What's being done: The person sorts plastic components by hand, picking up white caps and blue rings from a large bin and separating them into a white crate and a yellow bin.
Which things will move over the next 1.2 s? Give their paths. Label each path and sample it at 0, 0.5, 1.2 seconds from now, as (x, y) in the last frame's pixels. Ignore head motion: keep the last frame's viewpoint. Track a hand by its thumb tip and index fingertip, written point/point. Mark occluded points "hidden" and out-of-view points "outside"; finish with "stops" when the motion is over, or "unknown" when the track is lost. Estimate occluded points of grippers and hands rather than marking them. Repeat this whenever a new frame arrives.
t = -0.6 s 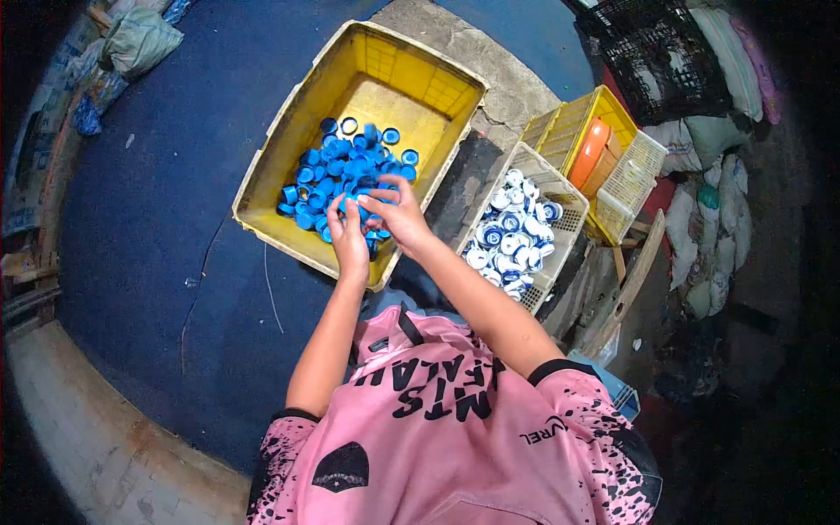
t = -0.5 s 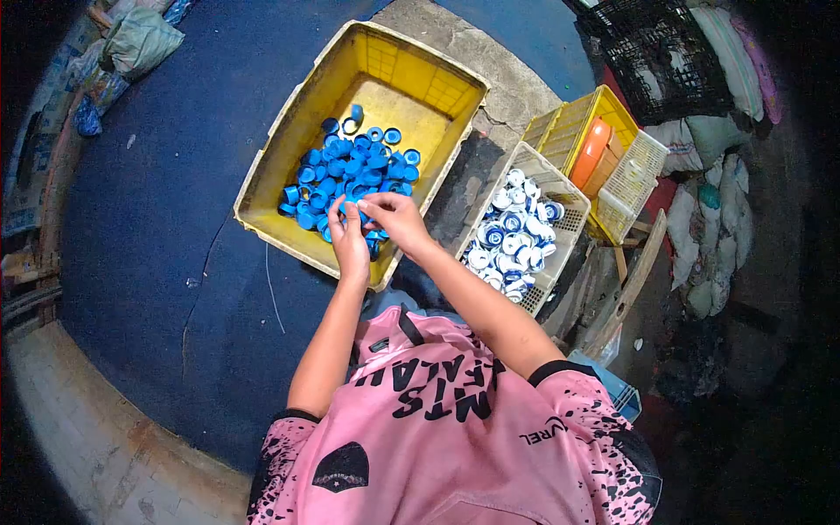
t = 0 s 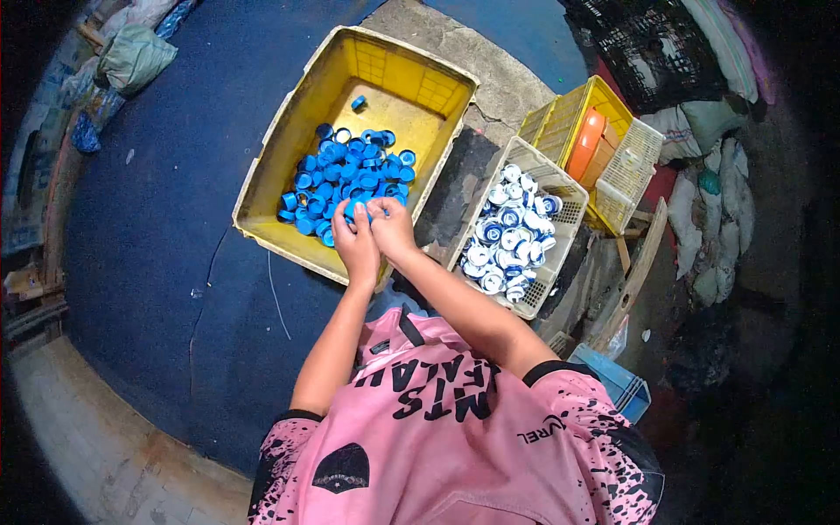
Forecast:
blue plastic ring cap: (357, 207) (376, 191) hidden
left hand: (360, 206)/(346, 202) (360, 214)/(342, 202) (444, 232)/(441, 225)
right hand: (369, 206)/(369, 212) (385, 180)/(380, 190) (485, 262)/(478, 258)

